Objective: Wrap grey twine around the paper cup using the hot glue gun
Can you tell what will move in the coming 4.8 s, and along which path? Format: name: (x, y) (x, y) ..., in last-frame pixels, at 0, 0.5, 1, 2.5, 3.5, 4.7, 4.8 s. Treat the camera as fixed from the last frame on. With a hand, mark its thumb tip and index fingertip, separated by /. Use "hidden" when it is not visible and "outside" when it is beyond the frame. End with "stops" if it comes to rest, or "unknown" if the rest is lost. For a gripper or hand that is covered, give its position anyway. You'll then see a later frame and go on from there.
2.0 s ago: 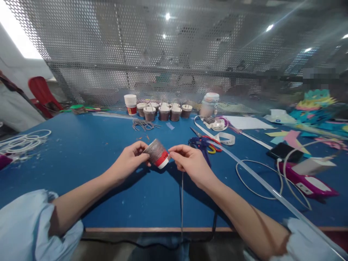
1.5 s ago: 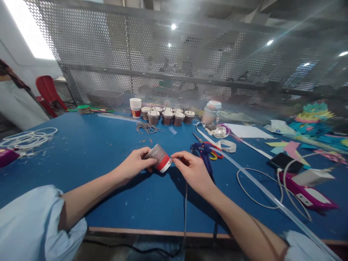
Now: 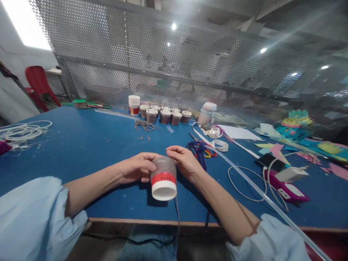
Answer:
twine-wrapped red and white paper cup: (164, 178) (161, 183) (161, 167) (157, 154) (158, 155) (165, 167) (167, 174)
blue hot glue gun: (197, 149) (197, 149) (198, 149) (188, 168) (187, 168) (190, 147) (190, 147)
length of grey twine: (177, 207) (167, 197) stops
left hand: (159, 170)/(166, 166) (160, 173)/(169, 167) (160, 159)/(163, 155) (154, 155)/(157, 152) (155, 155)/(158, 153) (159, 160)/(162, 157) (159, 166)/(164, 163)
right hand: (166, 153)/(166, 151) (173, 151)/(168, 147) (200, 155)/(202, 156) (181, 172)/(189, 179) (180, 172)/(188, 180) (194, 169)/(191, 167) (182, 159)/(178, 158)

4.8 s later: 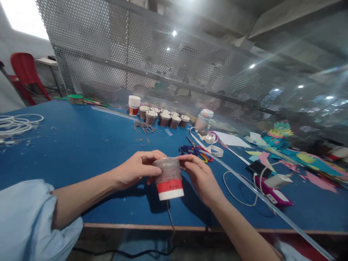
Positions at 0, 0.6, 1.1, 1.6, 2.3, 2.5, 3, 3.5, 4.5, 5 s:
twine-wrapped red and white paper cup: (169, 178) (167, 188) (164, 180) (151, 141) (150, 144) (151, 146) (154, 152) (158, 159) stops
length of grey twine: (169, 209) (169, 209) (169, 209) (169, 209) (169, 209) (170, 197) (170, 197) (171, 197) (177, 197) (179, 198)
left hand: (163, 170)/(167, 166) (162, 181)/(170, 174) (158, 171)/(165, 164) (143, 133)/(145, 131) (146, 138)/(145, 136) (148, 140)/(147, 138) (151, 148)/(152, 145) (155, 158)/(158, 153) (163, 174)/(165, 165) (130, 131)/(132, 136)
right hand: (184, 163)/(179, 162) (170, 162)/(165, 169) (175, 153)/(171, 163) (172, 156)/(166, 158) (166, 165)/(167, 164) (160, 174)/(157, 173) (163, 169)/(163, 173) (167, 162)/(167, 163) (174, 162)/(173, 162) (175, 162)/(174, 158)

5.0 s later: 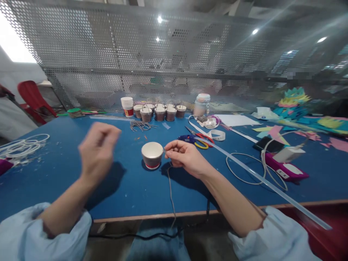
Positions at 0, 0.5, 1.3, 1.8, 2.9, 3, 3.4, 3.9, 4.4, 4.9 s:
length of grey twine: (170, 187) (170, 186) (170, 190) (170, 192) stops
right hand: (165, 154)/(166, 151) (167, 150)/(166, 149) (163, 158)/(161, 160) (160, 162)/(157, 166) (159, 164)/(155, 167) (159, 165)/(154, 168) (158, 165)/(155, 170) (160, 165)/(154, 168) (160, 164)/(154, 166) (160, 163)/(154, 165)

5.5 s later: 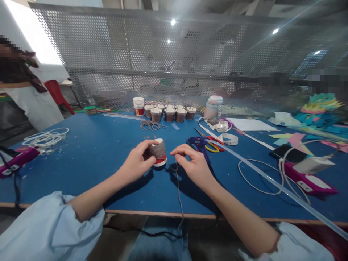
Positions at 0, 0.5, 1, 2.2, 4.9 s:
length of grey twine: (178, 185) (178, 185) (178, 186) (179, 196) (176, 174)
left hand: (152, 157)/(158, 146) (158, 157)/(163, 153) (163, 163)/(166, 161) (169, 175)/(178, 173) (123, 121)/(120, 130)
right hand: (177, 156)/(171, 157) (173, 159)/(170, 159) (170, 163)/(167, 163) (163, 163)/(161, 172) (174, 144)/(171, 150)

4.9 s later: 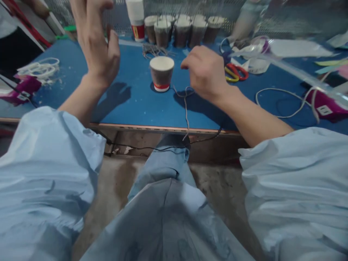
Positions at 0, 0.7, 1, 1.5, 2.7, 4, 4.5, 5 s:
twine-wrapped red and white paper cup: (162, 74) (165, 74) (162, 68) (175, 82) (175, 79) (170, 82) (178, 66) (179, 64)
blue hot glue gun: (225, 55) (225, 55) (225, 55) (225, 55) (225, 55) (225, 55) (216, 70) (233, 41)
length of grey twine: (185, 104) (185, 116) (185, 115) (186, 115) (185, 123) (193, 105) stops
left hand: (115, 27)/(113, 39) (164, 82)/(170, 66) (159, 78)/(159, 76) (171, 83)/(168, 80) (176, 88)/(172, 87) (176, 85)/(170, 85) (183, 69)/(178, 70) (183, 67)/(180, 69)
right hand: (187, 64)/(181, 75) (180, 86)/(175, 95) (186, 85)/(178, 91) (191, 88)/(191, 84) (183, 91)/(182, 97) (211, 94)/(205, 98) (210, 81)/(214, 83) (221, 58)/(214, 67)

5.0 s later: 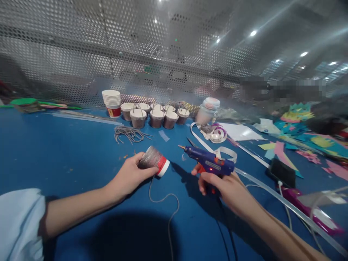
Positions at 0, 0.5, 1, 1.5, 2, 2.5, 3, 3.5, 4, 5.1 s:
twine-wrapped red and white paper cup: (155, 161) (159, 163) (159, 163) (159, 163) (159, 163) (160, 164) (161, 165) (162, 167) (160, 162) (157, 163)
blue hot glue gun: (209, 162) (197, 187) (196, 189) (195, 192) (196, 191) (200, 185) (205, 183) (207, 183) (194, 167) (188, 165)
length of grey twine: (177, 205) (177, 205) (177, 205) (177, 205) (177, 205) (177, 205) (177, 205) (177, 205) (177, 205) (171, 216)
left hand: (160, 169)/(156, 164) (163, 173)/(160, 170) (162, 174)/(159, 171) (161, 174)/(158, 171) (161, 174)/(159, 171) (161, 175)/(161, 170) (161, 177)/(162, 172) (162, 179)/(164, 172) (161, 171)/(160, 165) (159, 171)/(157, 169)
right hand: (201, 172)/(194, 175) (189, 191)/(198, 199) (189, 192)/(198, 202) (190, 193)/(199, 205) (190, 194)/(199, 205) (191, 189)/(202, 199) (196, 188)/(208, 202) (198, 186)/(216, 209) (192, 168)/(188, 170) (162, 177)/(169, 178)

